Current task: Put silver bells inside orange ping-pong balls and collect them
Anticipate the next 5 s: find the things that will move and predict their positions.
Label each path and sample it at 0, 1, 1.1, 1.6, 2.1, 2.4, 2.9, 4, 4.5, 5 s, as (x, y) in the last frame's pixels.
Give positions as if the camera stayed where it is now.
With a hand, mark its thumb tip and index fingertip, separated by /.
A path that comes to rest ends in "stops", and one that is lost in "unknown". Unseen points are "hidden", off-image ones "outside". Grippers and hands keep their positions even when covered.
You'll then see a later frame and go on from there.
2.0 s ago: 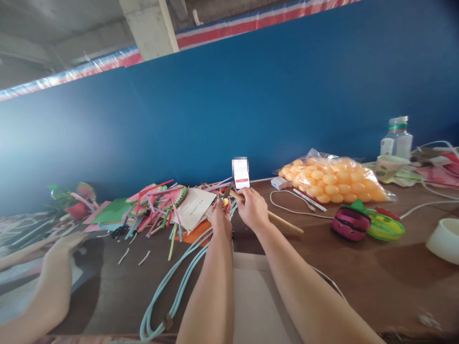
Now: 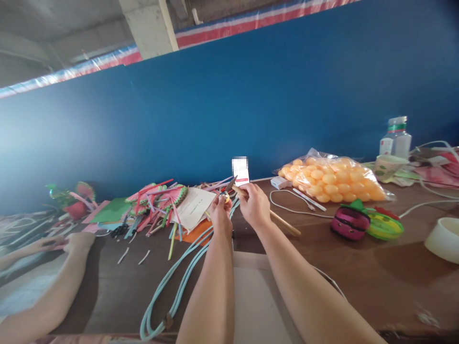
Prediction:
wooden-handled hammer: (261, 209) (262, 212) (261, 212) (273, 223) stops
orange ping-pong ball: (227, 202) (225, 202) (224, 202) (223, 203) (227, 201) (231, 198) (234, 198) (237, 198) stops
left hand: (223, 194)/(222, 193) (219, 197)/(220, 198) (219, 197)/(220, 199) (219, 199)/(218, 201) (222, 198)/(222, 199) (225, 195)/(226, 195) (230, 193)/(231, 192) stops
right hand: (243, 196)/(240, 191) (240, 200)/(236, 195) (240, 200)/(236, 195) (249, 213)/(247, 209) (249, 212)/(247, 208) (237, 195)/(235, 195) (234, 196)/(234, 194) (238, 191)/(237, 195) stops

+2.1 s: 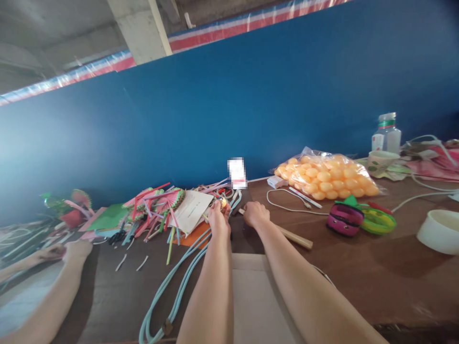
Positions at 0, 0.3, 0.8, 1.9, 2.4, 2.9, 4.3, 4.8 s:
orange ping-pong ball: (224, 203) (227, 200) (230, 200) (233, 199) (233, 201) (233, 202) (232, 205) (234, 206)
left hand: (218, 200)/(219, 201) (221, 197)/(223, 197) (227, 195)/(227, 194) (230, 196)/(230, 194) (230, 196)/(229, 196) (230, 196)/(230, 197) (229, 198)/(228, 200) (229, 199)/(229, 201)
right hand: (246, 213)/(245, 209) (234, 196)/(231, 196) (230, 197)/(230, 195) (234, 193)/(234, 196) (233, 194)/(233, 197) (233, 195)/(234, 199) (262, 129)/(258, 137) (346, 214)/(352, 218)

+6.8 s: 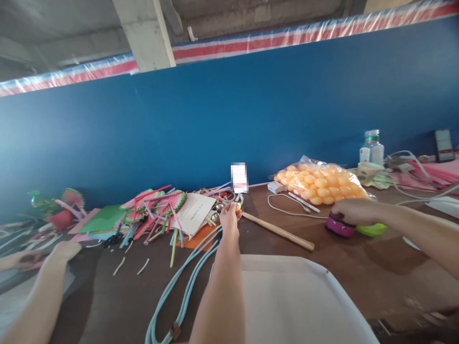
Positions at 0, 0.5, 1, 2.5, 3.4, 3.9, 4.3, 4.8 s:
right hand: (349, 220)/(346, 224) (343, 215)/(344, 218) (307, 196)/(306, 192) (263, 194)/(265, 195) (244, 184)/(244, 185) (243, 198)/(248, 200) (240, 204)/(241, 202) (239, 205)/(241, 204)

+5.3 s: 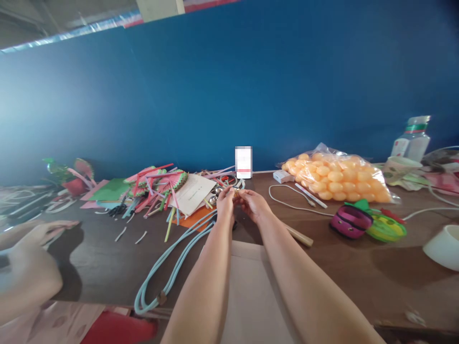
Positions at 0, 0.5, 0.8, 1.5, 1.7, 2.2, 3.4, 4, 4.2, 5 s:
right hand: (237, 192)/(240, 193) (237, 191)/(240, 193) (236, 191)/(240, 194) (237, 190)/(240, 193) (236, 190)/(241, 192) (235, 190)/(241, 192) (239, 187)/(242, 190) (234, 195)/(235, 184) stops

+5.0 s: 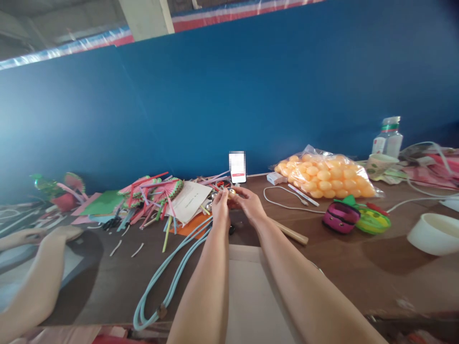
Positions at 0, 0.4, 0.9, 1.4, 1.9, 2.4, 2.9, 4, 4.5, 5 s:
wooden-handled hammer: (268, 221) (268, 221) (268, 221) (268, 221) (268, 221) (268, 221) (268, 221) (267, 220) (263, 206) (262, 204)
left hand: (228, 187)/(229, 191) (228, 187)/(229, 190) (231, 187)/(231, 189) (231, 187)/(232, 189) (233, 187)/(234, 189) (232, 187)/(235, 188) (233, 188)/(235, 189) (223, 190)/(224, 191) (221, 187)/(221, 190) (221, 186)/(220, 188)
right hand: (230, 193)/(230, 188) (230, 193)/(231, 187) (234, 190)/(233, 188) (234, 190)/(234, 188) (236, 188)/(236, 187) (239, 186)/(236, 188) (236, 189)/(236, 189) (248, 213)/(248, 206) (249, 195)/(247, 186) (248, 193)/(243, 183)

